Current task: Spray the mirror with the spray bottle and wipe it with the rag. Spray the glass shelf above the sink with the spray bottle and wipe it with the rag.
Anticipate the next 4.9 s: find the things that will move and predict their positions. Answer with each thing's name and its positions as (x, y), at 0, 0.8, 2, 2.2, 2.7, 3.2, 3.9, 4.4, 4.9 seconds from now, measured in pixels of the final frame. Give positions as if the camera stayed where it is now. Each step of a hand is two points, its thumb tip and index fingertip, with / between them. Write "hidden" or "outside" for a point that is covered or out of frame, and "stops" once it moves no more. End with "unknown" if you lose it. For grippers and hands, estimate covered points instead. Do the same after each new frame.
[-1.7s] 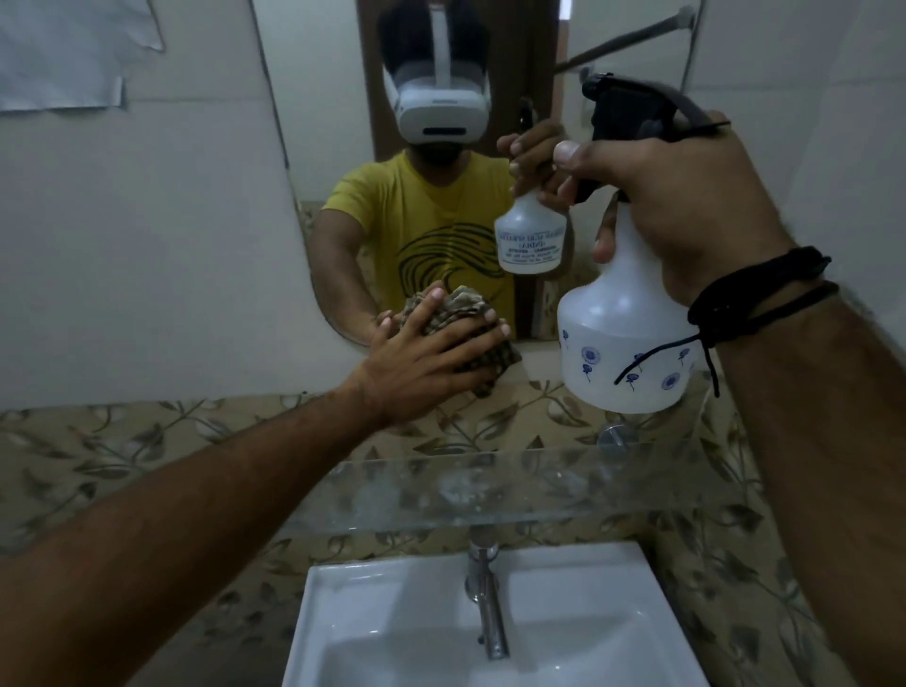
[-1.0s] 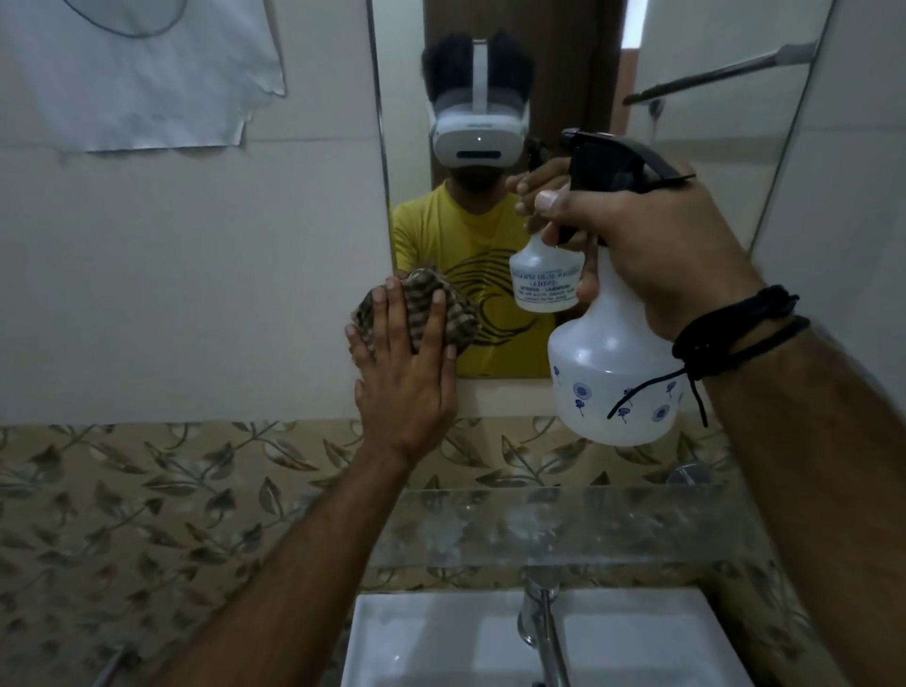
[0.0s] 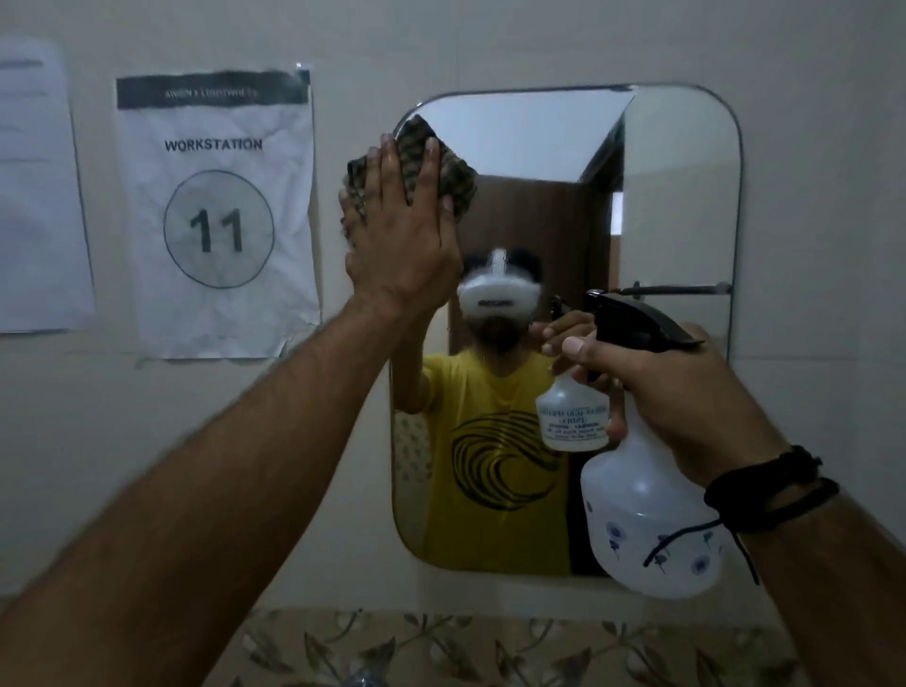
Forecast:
checkered rag: (411, 173) (528, 108) (632, 210) (597, 165) (491, 234) (516, 210) (507, 395) (450, 509) (364, 622)
white spray bottle with black trigger: (646, 453) (742, 356) (799, 391) (807, 386) (750, 401) (711, 434) (630, 551) (594, 684) outside
left hand: (443, 202)/(423, 145) (565, 135)/(563, 82) (669, 261)/(690, 200) (642, 204)/(656, 139) (531, 274)/(532, 211) (558, 255)/(558, 195) (506, 435)/(539, 391) (439, 539)/(484, 504) (344, 674)/(394, 604)
right hand: (572, 343)/(569, 351) (667, 226)/(666, 249) (719, 266)/(721, 278) (724, 266)/(725, 282) (671, 288)/(675, 315) (637, 325)/(642, 342) (563, 449)/(566, 449) (522, 561)/(526, 567) outside

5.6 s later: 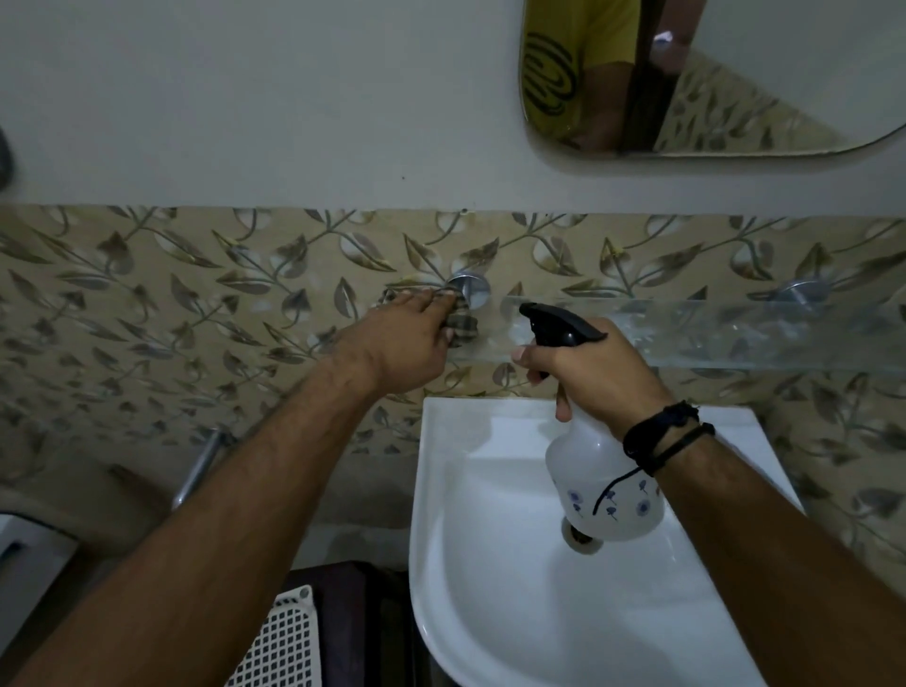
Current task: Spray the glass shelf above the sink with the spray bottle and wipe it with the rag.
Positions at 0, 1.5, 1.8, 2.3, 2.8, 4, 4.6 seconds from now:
checkered rag: (432, 312) (498, 323) (520, 317) (537, 340) (568, 338) (663, 314) (745, 313)
white spray bottle with black trigger: (595, 431) (684, 447) (698, 442) (718, 453) (746, 443) (839, 442) outside
left hand: (447, 327)/(446, 285) (542, 343)/(537, 303) (582, 333)/(556, 294) (608, 366)/(576, 318) (620, 357)/(592, 319) (720, 327)/(698, 295) (810, 336)/(787, 303)
right hand: (518, 344)/(522, 344) (604, 360)/(607, 369) (619, 355)/(623, 359) (641, 363)/(643, 367) (678, 350)/(681, 361) (768, 350)/(769, 367) (830, 349)/(842, 362)

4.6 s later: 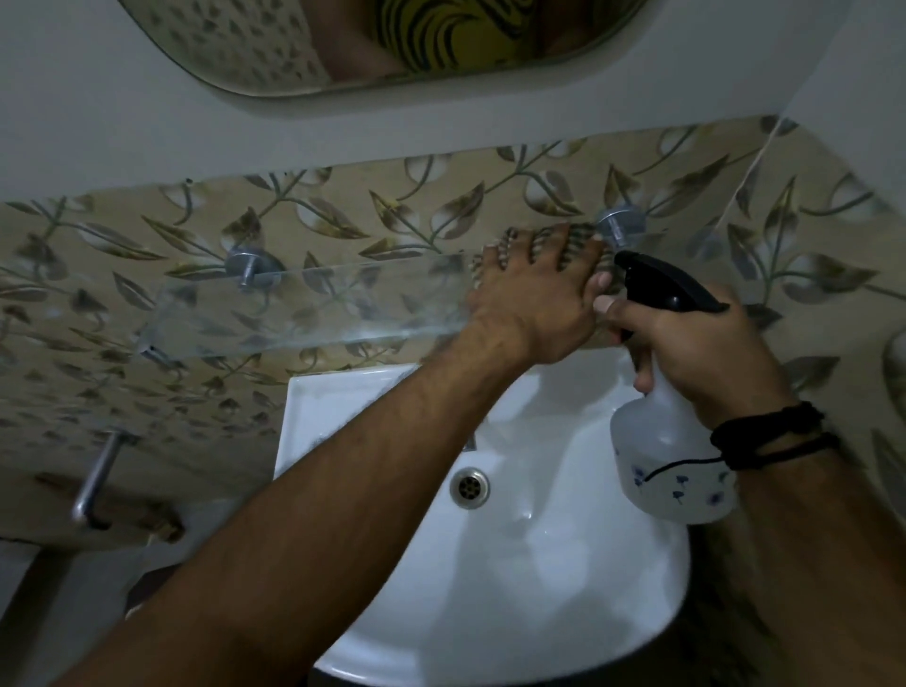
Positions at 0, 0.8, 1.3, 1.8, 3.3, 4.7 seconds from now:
checkered rag: (545, 258) (595, 287) (685, 249) (653, 257) (339, 312) (211, 323)
white spray bottle with black trigger: (670, 397) (781, 426) (787, 429) (762, 417) (534, 401) (310, 414)
left hand: (601, 277)/(593, 239) (641, 314)/(641, 264) (739, 298)/(741, 235) (714, 297)/(708, 242) (371, 340)/(369, 286) (159, 317)/(222, 303)
right hand: (598, 295)/(609, 309) (730, 301)/(726, 341) (774, 281)/(751, 331) (743, 282)/(724, 331) (470, 298)/(478, 327) (230, 315)/(251, 352)

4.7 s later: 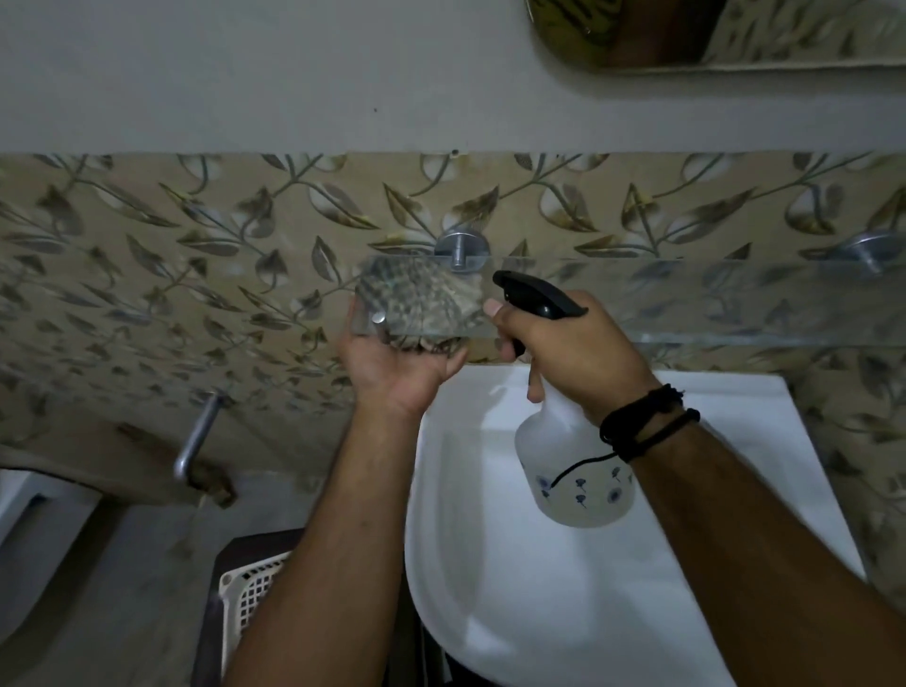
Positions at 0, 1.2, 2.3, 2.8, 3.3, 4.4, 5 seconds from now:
checkered rag: (416, 300) (557, 309) (693, 318) (838, 322) outside (833, 306) (672, 320)
white spray bottle with black trigger: (566, 411) (743, 459) outside outside outside outside outside
left hand: (375, 287)/(424, 281) (522, 321)/(579, 303) (650, 331)/(705, 307) (790, 319)/(851, 317) (905, 292)/outside (797, 296)/(853, 295) (629, 322)/(679, 306)
right hand: (490, 296)/(498, 337) (685, 341)/(673, 368) outside outside outside outside (862, 350)/(845, 372)

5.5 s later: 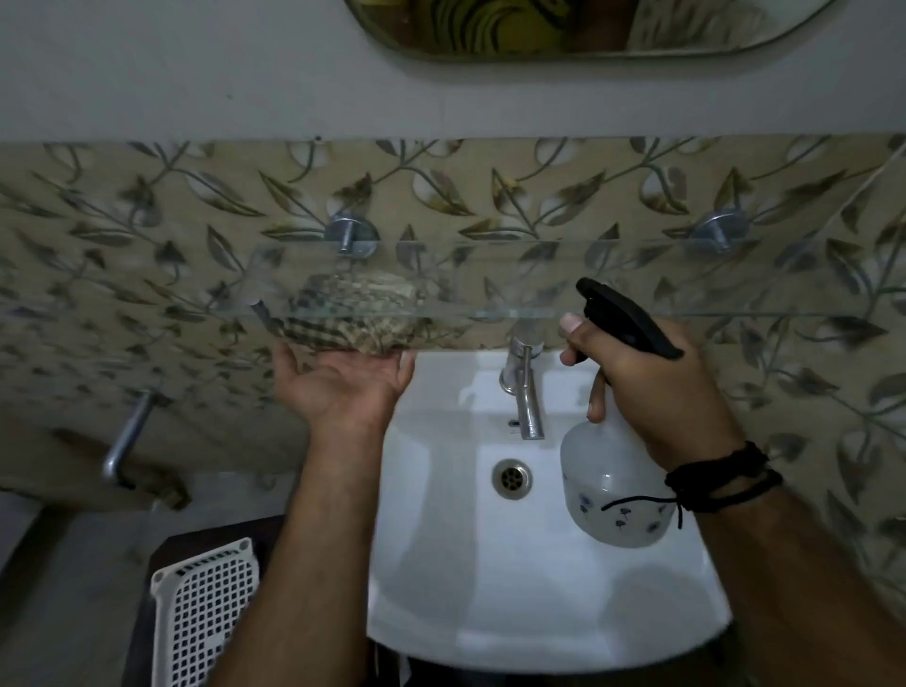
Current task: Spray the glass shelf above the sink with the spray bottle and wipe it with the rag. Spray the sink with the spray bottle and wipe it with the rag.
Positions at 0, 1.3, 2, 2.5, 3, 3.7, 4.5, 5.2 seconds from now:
checkered rag: (354, 312) (464, 382) (459, 378) (434, 378) (411, 379) (437, 376) (355, 420) (344, 470)
white spray bottle with black trigger: (617, 421) (523, 500) (513, 499) (484, 462) (495, 479) (507, 484) (437, 488) (424, 528)
left hand: (301, 328)/(367, 311) (509, 433)/(492, 374) (484, 416)/(477, 373) (469, 411)/(452, 366) (446, 405)/(436, 368) (462, 414)/(452, 367) (376, 452)/(373, 417) (368, 509)/(366, 469)
right hand: (570, 314)/(572, 336) (487, 417)/(483, 419) (475, 418)/(476, 430) (450, 385)/(450, 401) (460, 397)/(472, 383) (473, 402)/(478, 388) (390, 414)/(395, 399) (369, 460)/(374, 475)

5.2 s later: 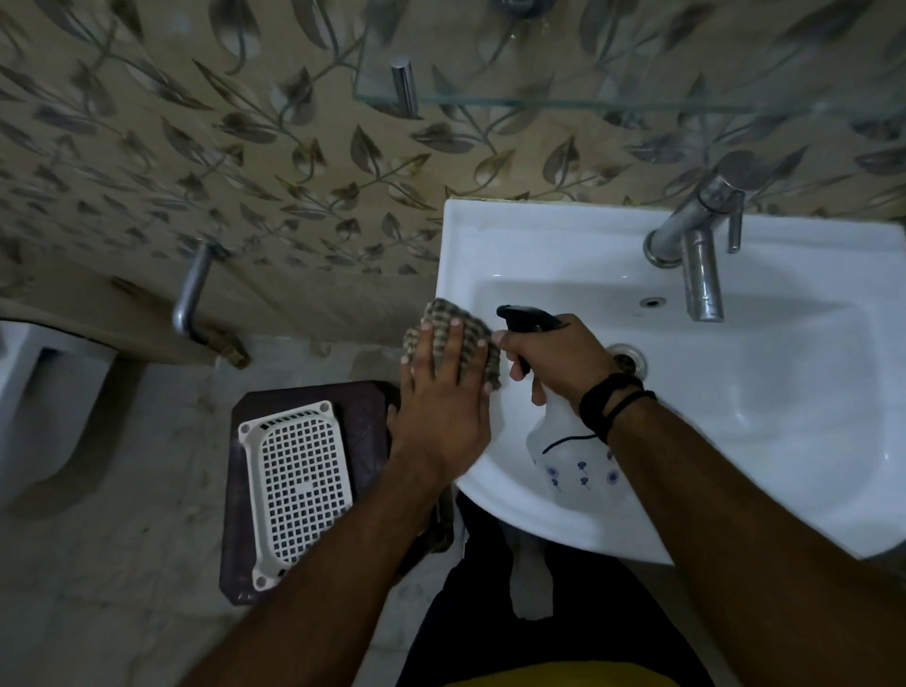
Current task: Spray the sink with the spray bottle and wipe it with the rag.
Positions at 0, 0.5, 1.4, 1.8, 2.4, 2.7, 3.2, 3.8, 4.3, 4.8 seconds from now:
checkered rag: (452, 341) (450, 342) (502, 485) (515, 504) (645, 540) (588, 527) (714, 548) (762, 552) (843, 526) outside
white spray bottle with black trigger: (565, 414) (573, 430) (695, 596) (766, 654) outside outside outside outside outside outside
left hand: (482, 386)/(475, 342) (483, 380)/(475, 335) (550, 529)/(525, 470) (540, 526)/(530, 478) (672, 595)/(682, 527) (607, 576)/(619, 512) (720, 606)/(762, 544) (758, 608)/(792, 545) (858, 605)/(890, 539) outside
right hand: (496, 332)/(502, 349) (508, 350)/(507, 337) (582, 511)/(603, 533) (648, 560)/(654, 563) (733, 602)/(736, 609) (772, 618)/(765, 600) (825, 607)/(817, 570) outside outside outside

